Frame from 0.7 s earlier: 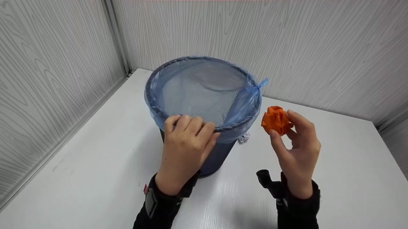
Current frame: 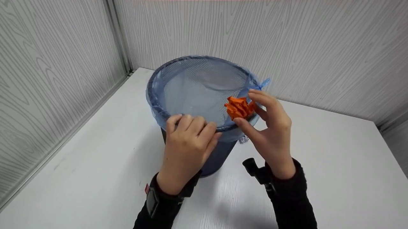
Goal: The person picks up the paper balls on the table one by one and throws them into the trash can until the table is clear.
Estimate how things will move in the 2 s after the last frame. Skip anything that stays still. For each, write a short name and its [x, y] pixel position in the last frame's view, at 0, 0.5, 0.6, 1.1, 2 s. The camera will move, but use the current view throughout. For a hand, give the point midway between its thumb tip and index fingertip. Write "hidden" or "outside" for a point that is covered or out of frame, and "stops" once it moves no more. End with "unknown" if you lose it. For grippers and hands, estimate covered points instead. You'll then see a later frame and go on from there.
right hand: [239, 104] [256, 112] [255, 115] [244, 118] unknown

